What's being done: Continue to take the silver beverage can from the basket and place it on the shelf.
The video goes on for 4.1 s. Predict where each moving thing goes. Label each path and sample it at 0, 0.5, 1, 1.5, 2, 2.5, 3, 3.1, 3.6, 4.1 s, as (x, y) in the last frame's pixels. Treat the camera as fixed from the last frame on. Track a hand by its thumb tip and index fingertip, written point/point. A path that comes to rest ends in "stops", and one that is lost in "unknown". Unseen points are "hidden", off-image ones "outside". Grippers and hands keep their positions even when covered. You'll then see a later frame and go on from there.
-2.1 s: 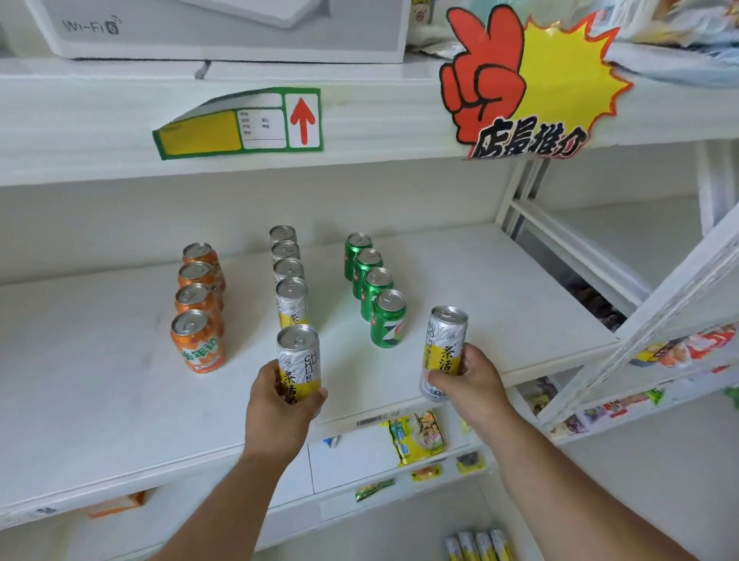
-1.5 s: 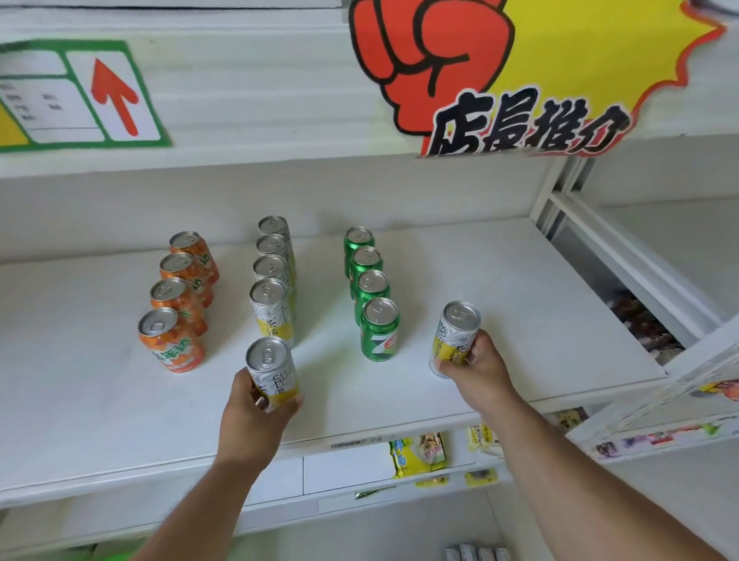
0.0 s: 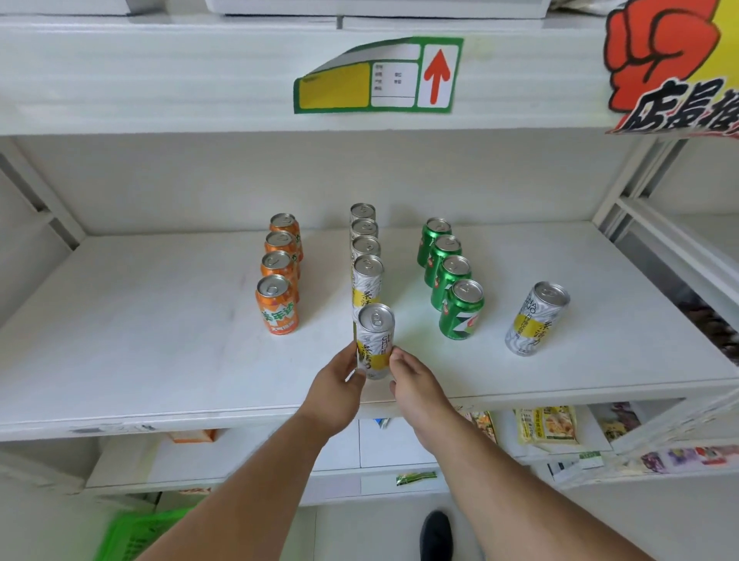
slim silver and yellow can: (374, 340) (371, 336) (368, 319) (367, 313) stops
slim silver and yellow can: (536, 318) (536, 318) (536, 318) (536, 318) (536, 318) (536, 318) (541, 313) (542, 307) (532, 256) (522, 237)
left hand: (361, 369)/(370, 342) (349, 369)/(351, 345) (357, 342)/(359, 326) (355, 340)/(356, 323) (416, 395)/(415, 380) (531, 361)/(521, 343) (525, 329)/(517, 313) (528, 325)/(522, 307) (518, 276)/(524, 264) (513, 255)/(515, 247)
right hand: (393, 354)/(378, 350) (391, 347)/(378, 350) (386, 328)/(375, 324) (386, 323)/(375, 322) (480, 381)/(465, 386) (586, 358)/(579, 349) (557, 319)/(534, 316) (554, 314)/(532, 311) (536, 267)/(518, 271) (523, 247)/(506, 251)

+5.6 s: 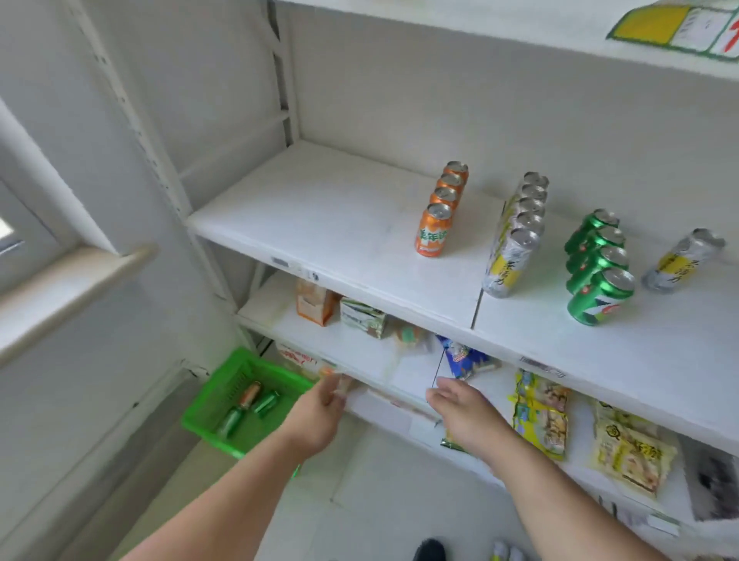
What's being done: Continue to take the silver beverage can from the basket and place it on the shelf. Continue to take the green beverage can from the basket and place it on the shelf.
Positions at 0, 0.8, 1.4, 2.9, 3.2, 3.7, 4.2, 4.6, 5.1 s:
green 7UP can: (231, 421) (231, 421) (231, 421) (238, 412) (233, 383) (203, 321) (155, 268) (164, 258) (220, 274)
green 7UP can: (266, 403) (266, 403) (266, 403) (266, 402) (260, 381) (237, 330) (203, 288) (215, 284) (291, 316)
left hand: (343, 393)/(338, 377) (237, 418)/(226, 408) (178, 386)/(175, 382) (244, 420)/(235, 415) (242, 392)/(230, 391) (218, 331)/(203, 329) (179, 284)/(168, 273) (187, 273)/(182, 259) (247, 292)/(239, 273)
right hand: (427, 394)/(432, 381) (333, 389)/(344, 385) (233, 365)/(245, 380) (257, 396)/(273, 408) (255, 380)/(263, 387) (227, 325)/(249, 333) (195, 285)/(228, 285) (204, 277)/(246, 278) (278, 305)/(319, 308)

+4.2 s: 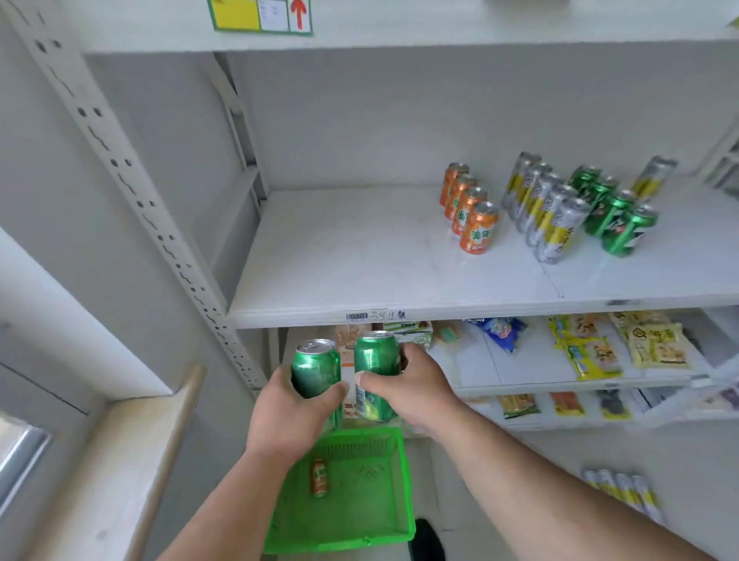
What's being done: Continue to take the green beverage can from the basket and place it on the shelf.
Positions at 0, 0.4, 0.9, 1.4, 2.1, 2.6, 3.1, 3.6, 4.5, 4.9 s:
green 7UP can: (316, 381) (353, 360) (450, 343) (634, 334) (647, 281) (658, 265) (696, 245) (677, 246) (664, 255) (662, 256)
green 7UP can: (376, 375) (425, 358) (532, 349) (709, 352) (730, 298) (730, 278) outside outside (735, 250) (734, 250)
left hand: (346, 385)/(317, 380) (381, 364)/(351, 356) (480, 349)/(447, 336) (662, 341)/(621, 326) (674, 290)/(636, 274) (680, 275)/(648, 258) (714, 255)/(679, 240) (691, 260)/(659, 243) (681, 269)/(642, 249) (671, 278)/(630, 254)
right hand: (359, 378)/(379, 362) (405, 359)/(426, 342) (513, 346)/(532, 333) (697, 348)/(696, 339) (708, 295)/(728, 291) (709, 274)/(727, 272) outside (726, 248)/(735, 241) (718, 262)/(732, 245) outside

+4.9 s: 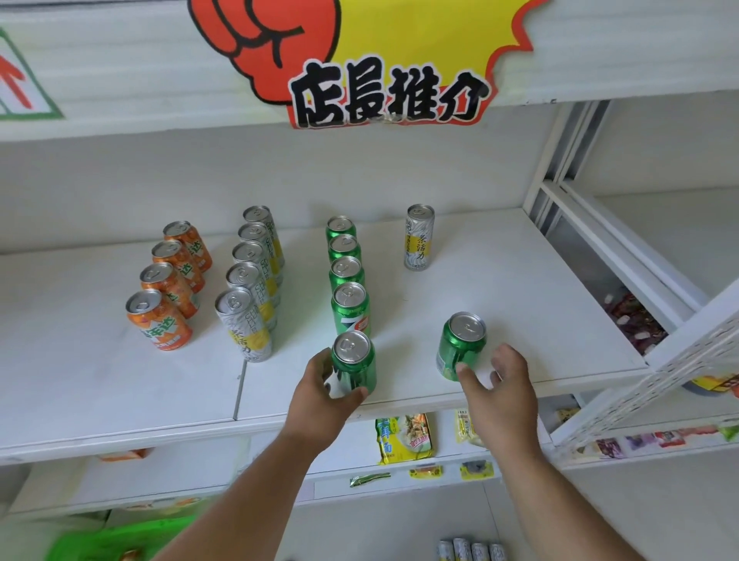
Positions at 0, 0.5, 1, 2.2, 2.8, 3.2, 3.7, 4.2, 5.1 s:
green 7UP can: (354, 363) (355, 364) (359, 361) (361, 356) (355, 344) (355, 343) (353, 332) (352, 327) (350, 321)
left hand: (365, 394)/(337, 353) (332, 390)/(326, 353) (341, 403)/(347, 348) (338, 394)/(346, 357) (340, 362)/(337, 346) (340, 362)/(340, 347) (339, 351)/(338, 336) (339, 348)/(335, 330) (433, 360)/(428, 335)
right hand: (459, 370)/(493, 350) (383, 398)/(372, 363) (373, 397)/(356, 364) (377, 378)/(363, 362) (378, 349)/(360, 360) (374, 347)/(358, 348) (372, 333)/(362, 328) (370, 328)/(362, 324) (505, 375)/(498, 359)

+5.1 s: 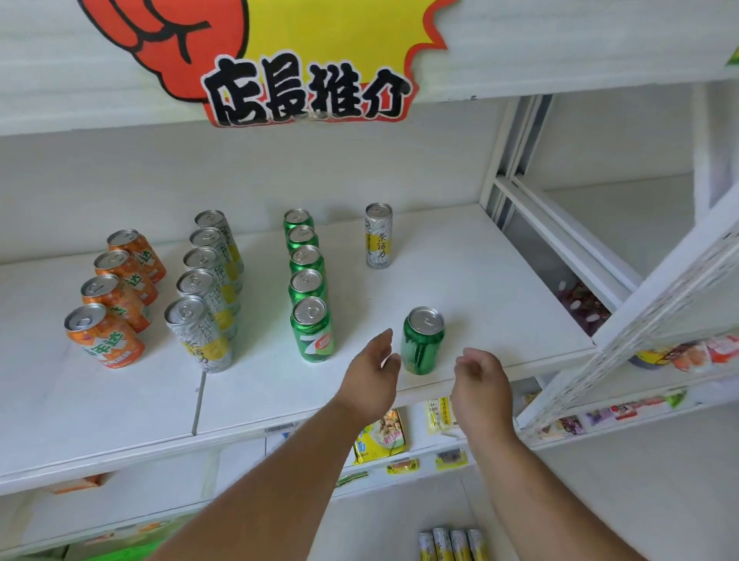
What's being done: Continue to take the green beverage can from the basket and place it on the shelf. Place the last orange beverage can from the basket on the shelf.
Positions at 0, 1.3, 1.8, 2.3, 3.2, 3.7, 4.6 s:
green 7UP can: (423, 340) (332, 357) (315, 364) stops
left hand: (394, 355)/(388, 330) (304, 400)/(318, 357) (291, 402)/(291, 354) (302, 393)/(298, 356) (265, 476)/(254, 439) outside outside
right hand: (462, 364)/(456, 349) (353, 376)/(333, 363) (348, 372)/(337, 373) (321, 384)/(306, 359) (324, 413)/(321, 398) outside/(183, 552) outside

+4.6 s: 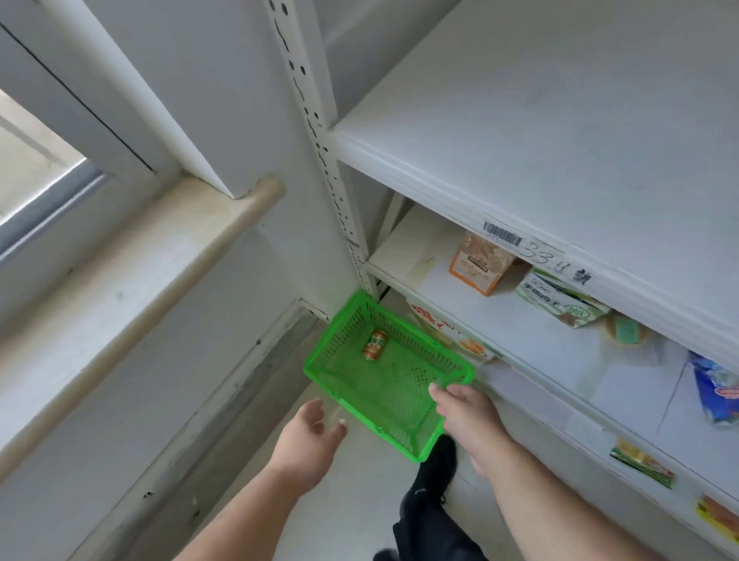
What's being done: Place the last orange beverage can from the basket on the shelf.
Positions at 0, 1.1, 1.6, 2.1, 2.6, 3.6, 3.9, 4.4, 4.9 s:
orange Mirinda can: (374, 344) (374, 344) (376, 344) (373, 341) (370, 311) (576, 362) outside outside outside
left hand: (345, 416)/(318, 394) (370, 353)/(356, 344) (380, 352)/(371, 354) (376, 354)/(368, 351) (374, 338)/(365, 318) (541, 474)/(536, 348) outside outside outside
right hand: (428, 382)/(437, 393) (381, 343)/(387, 353) (369, 334)/(378, 343) (367, 329)/(374, 342) (367, 293)/(370, 303) (591, 319)/(598, 318) outside unknown

